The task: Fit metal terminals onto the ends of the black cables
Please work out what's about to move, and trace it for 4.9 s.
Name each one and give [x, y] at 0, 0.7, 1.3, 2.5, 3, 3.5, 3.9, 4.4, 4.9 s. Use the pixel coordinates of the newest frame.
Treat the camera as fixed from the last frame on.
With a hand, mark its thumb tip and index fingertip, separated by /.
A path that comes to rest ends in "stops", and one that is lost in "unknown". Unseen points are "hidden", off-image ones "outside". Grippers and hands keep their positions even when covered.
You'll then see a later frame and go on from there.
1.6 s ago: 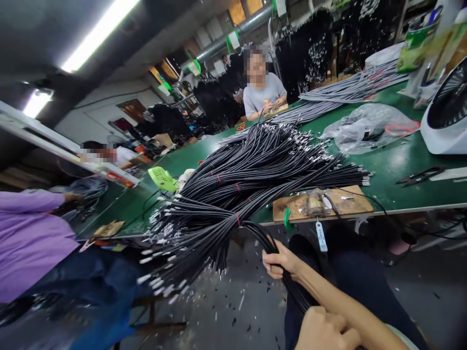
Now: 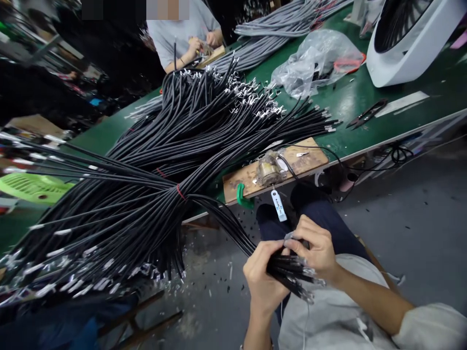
bunch of black cables: [244, 241] [246, 240] [243, 240] hidden hidden [249, 242] [239, 224] [240, 221] [244, 225]

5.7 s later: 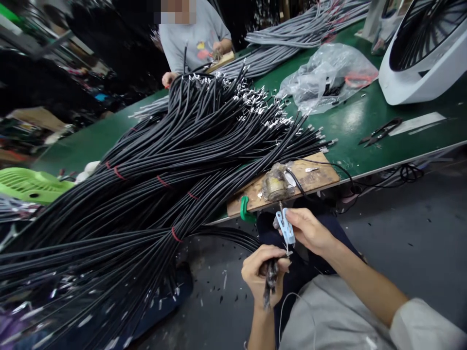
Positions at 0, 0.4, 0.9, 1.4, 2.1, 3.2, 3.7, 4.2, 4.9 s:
bunch of black cables: [244, 240] [245, 240] [245, 251] [248, 269] [249, 266] [256, 262] [251, 262] [247, 265] [253, 264]
left hand: [289, 258]/[286, 257] [292, 256]/[290, 256] [291, 274]/[290, 271] [289, 280]/[290, 279] [298, 281]/[299, 281] [301, 271]/[306, 275] [292, 270]/[298, 272] [291, 271]/[297, 284] [297, 302]/[296, 300]
right hand: [284, 212]/[276, 229] [297, 209]/[283, 227] [302, 262]/[302, 259] [296, 269]/[294, 277] [296, 259]/[300, 269] [316, 265]/[310, 274] [301, 259]/[302, 268] [298, 268]/[296, 263] [307, 295]/[297, 283]

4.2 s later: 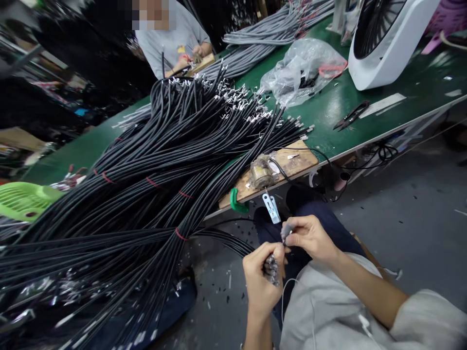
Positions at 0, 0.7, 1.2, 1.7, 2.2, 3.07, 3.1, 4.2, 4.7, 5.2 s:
bunch of black cables: [239, 246] [243, 243] [248, 244] [237, 238] [232, 225] [239, 228] [240, 228] [246, 240] stops
left hand: [280, 247]/[287, 259] [285, 269]/[286, 270] [286, 261]/[288, 264] [281, 252]/[284, 255] [273, 235]/[274, 237] [282, 246]/[281, 241] [281, 247]/[281, 242] [293, 247]/[294, 245] [286, 247]/[287, 248] [282, 246]/[286, 248]
right hand: [284, 241]/[284, 239] [292, 260]/[286, 256] [294, 259]/[285, 245] [284, 245]/[284, 247] [268, 193]/[268, 210] [298, 215]/[300, 220] [298, 220]/[300, 223] [288, 226]/[299, 239] [290, 229]/[290, 235] [286, 232]/[285, 237]

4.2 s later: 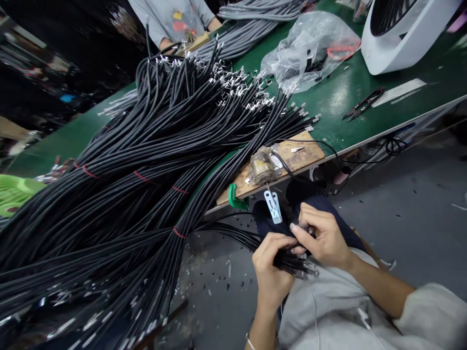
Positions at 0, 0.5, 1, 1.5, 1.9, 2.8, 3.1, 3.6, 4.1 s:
bunch of black cables: [247, 240] [248, 240] [246, 240] [242, 238] [236, 235] [241, 238] [242, 238] [242, 236] [242, 231]
left hand: [296, 247]/[298, 245] [288, 247]/[290, 248] [285, 246]/[289, 248] [282, 245]/[283, 263] [274, 239]/[282, 252] [277, 239]/[281, 263] [276, 238]/[280, 263] [277, 237]/[283, 258] [286, 244]/[287, 252]
right hand: [292, 226]/[303, 239] [294, 229]/[294, 236] [290, 232]/[288, 238] [280, 237]/[284, 238] [283, 232]/[282, 232] [289, 232]/[291, 230] [289, 232]/[290, 223] [290, 232]/[290, 228] [290, 234]/[297, 248]

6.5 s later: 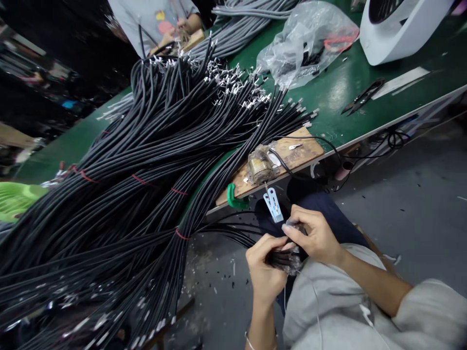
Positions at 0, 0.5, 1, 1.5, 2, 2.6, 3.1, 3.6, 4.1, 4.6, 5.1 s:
bunch of black cables: [244, 237] [244, 237] [245, 238] [238, 233] [236, 224] [238, 222] [246, 229] [246, 235] [247, 232] [248, 234] [251, 235]
left hand: [289, 246]/[291, 245] [285, 241]/[286, 238] [284, 241]/[290, 256] [280, 241]/[283, 247] [282, 242]/[276, 243] [280, 232]/[279, 233] [295, 251]/[294, 240] [288, 246]/[290, 241] [289, 242]/[291, 241] [292, 242]/[295, 241] [298, 240]/[299, 246]
right hand: [282, 230]/[290, 236] [287, 235]/[288, 235] [285, 238]/[283, 231] [282, 233]/[283, 236] [269, 189]/[276, 204] [282, 187]/[276, 204] [288, 255]/[289, 244] [294, 232]/[297, 243] [293, 228]/[293, 225] [304, 214]/[304, 207] [305, 226]/[309, 227]

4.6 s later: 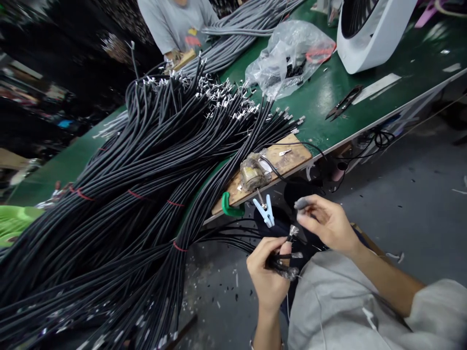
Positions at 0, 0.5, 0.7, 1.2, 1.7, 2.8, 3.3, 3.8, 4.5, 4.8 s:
bunch of black cables: [244, 241] [247, 241] [249, 241] [244, 243] [237, 241] [243, 239] [242, 240] [242, 239] [234, 231] [233, 228]
left hand: [287, 246]/[290, 244] [293, 243]/[294, 249] [293, 243]/[294, 246] [283, 244]/[288, 257] [281, 248]/[282, 255] [286, 241]/[287, 251] [284, 243]/[286, 250] [279, 240]/[284, 252] [276, 245]/[273, 250] [273, 233]/[270, 240]
right hand: [296, 217]/[296, 210] [298, 228]/[303, 229] [301, 230]/[303, 230] [287, 235]/[282, 229] [281, 237]/[284, 242] [293, 229]/[284, 218] [298, 239]/[292, 238] [284, 234]/[287, 245] [267, 193]/[262, 216] [261, 192]/[256, 214]

